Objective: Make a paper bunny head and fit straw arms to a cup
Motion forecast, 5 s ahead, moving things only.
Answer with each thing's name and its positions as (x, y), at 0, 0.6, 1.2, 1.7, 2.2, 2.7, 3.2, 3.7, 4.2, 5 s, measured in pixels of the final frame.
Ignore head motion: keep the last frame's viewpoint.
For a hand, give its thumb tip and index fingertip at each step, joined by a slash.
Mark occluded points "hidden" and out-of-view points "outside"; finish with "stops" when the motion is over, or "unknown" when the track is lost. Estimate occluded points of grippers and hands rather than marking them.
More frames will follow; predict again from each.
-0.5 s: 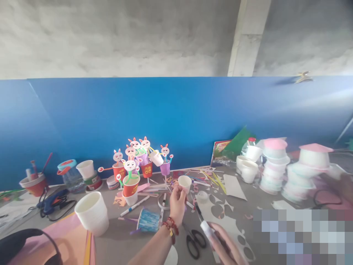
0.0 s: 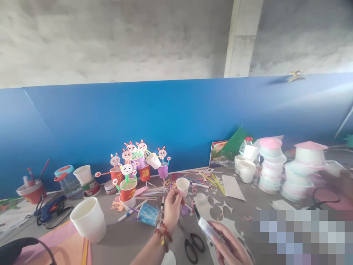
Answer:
purple and white glue stick: hidden hidden hidden (187, 259) outside outside outside outside outside (185, 244)
small pink paper piece: hidden (173, 234) (169, 236) (164, 236) (163, 239) (164, 242) (164, 245) (164, 249) outside hidden
left hand: (183, 190)/(184, 196) (169, 226)/(172, 235) (164, 233)/(167, 245) (163, 235)/(166, 246) (163, 237)/(165, 250) (163, 240)/(166, 253) (162, 240)/(165, 254) (161, 240)/(164, 256) (170, 263)/outside (159, 258)/outside

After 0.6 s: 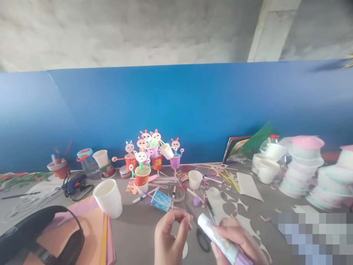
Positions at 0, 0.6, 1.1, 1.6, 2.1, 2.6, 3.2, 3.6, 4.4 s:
purple and white glue stick: hidden hidden (209, 250) (209, 256) (211, 258) (208, 259) (211, 259) (219, 258) (202, 234)
small pink paper piece: (191, 223) (187, 225) (182, 224) (183, 227) (183, 230) (183, 232) (184, 236) (190, 258) hidden
left hand: (187, 215)/(189, 224) (183, 221)/(185, 232) (183, 223)/(184, 233) (183, 225)/(184, 236) (183, 228)/(184, 240) (182, 228)/(183, 240) (182, 228)/(182, 242) (190, 250)/(187, 258) (176, 242)/(173, 255)

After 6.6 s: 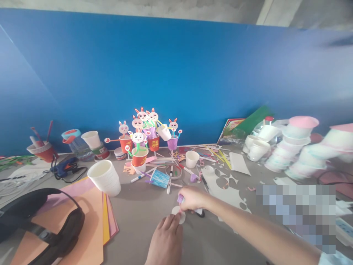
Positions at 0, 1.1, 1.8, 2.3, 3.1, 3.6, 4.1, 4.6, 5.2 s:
purple and white glue stick: (188, 203) (188, 203) (189, 203) (199, 211) (195, 218) (204, 205) (207, 208) (211, 218) (199, 227)
small pink paper piece: hidden hidden hidden (174, 215) (176, 217) (177, 219) (178, 218) (180, 219) (183, 232)
left hand: (174, 238)/(182, 230) (172, 242)/(181, 237) (172, 228)/(178, 233) (175, 213)/(177, 222) (177, 217)/(175, 228) (174, 217)/(170, 229) (176, 215)/(173, 227) (178, 213)/(177, 227) (184, 228)/(180, 235)
right hand: (182, 212)/(183, 209) (180, 211)/(183, 209) (181, 209)/(183, 207) (186, 209)/(186, 209) (187, 220)/(184, 221) (188, 195)/(192, 200) (201, 201)/(198, 205) (200, 209)/(205, 220) (191, 231)/(187, 237)

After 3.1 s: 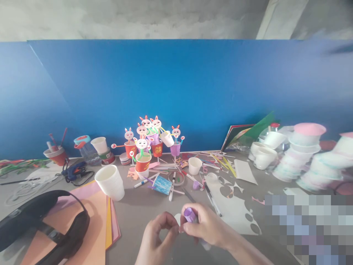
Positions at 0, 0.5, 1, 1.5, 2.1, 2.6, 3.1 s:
purple and white glue stick: (196, 227) (205, 213) (207, 216) (210, 226) (199, 236) (196, 230) (196, 233)
small pink paper piece: (177, 225) (178, 227) (178, 225) (180, 226) (183, 240) hidden hidden
left hand: (178, 224)/(175, 236) (174, 224)/(171, 236) (177, 221)/(174, 234) (178, 220)/(177, 234) (183, 236)/(180, 242) (179, 238)/(178, 244) (177, 242)/(182, 249)
right hand: (188, 228)/(184, 228) (189, 202)/(192, 207) (202, 208)/(199, 213) (200, 216)/(205, 228) (191, 239)/(187, 245) (196, 241)/(190, 241) (195, 244)/(189, 244)

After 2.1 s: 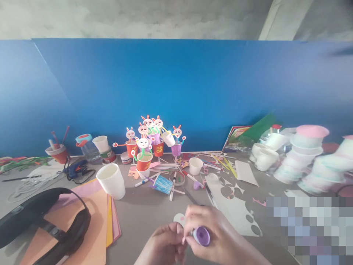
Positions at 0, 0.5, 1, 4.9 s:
left hand: (184, 235)/(181, 242) (180, 237)/(179, 243) (178, 241)/(183, 248) (189, 233)/(186, 242)

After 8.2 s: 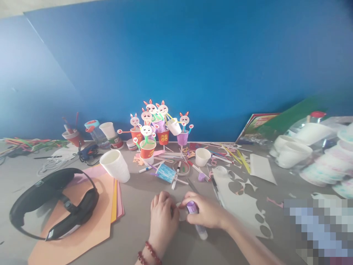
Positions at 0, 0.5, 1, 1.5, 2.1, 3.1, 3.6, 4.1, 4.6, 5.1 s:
left hand: (171, 208)/(175, 212) (171, 209)/(176, 213) (171, 208)/(175, 214) (171, 208)/(175, 213) (171, 207)/(176, 213) (167, 223)/(180, 211) (171, 221)/(181, 211) (167, 217)/(179, 209) (167, 218)/(180, 209) (171, 223)/(178, 208)

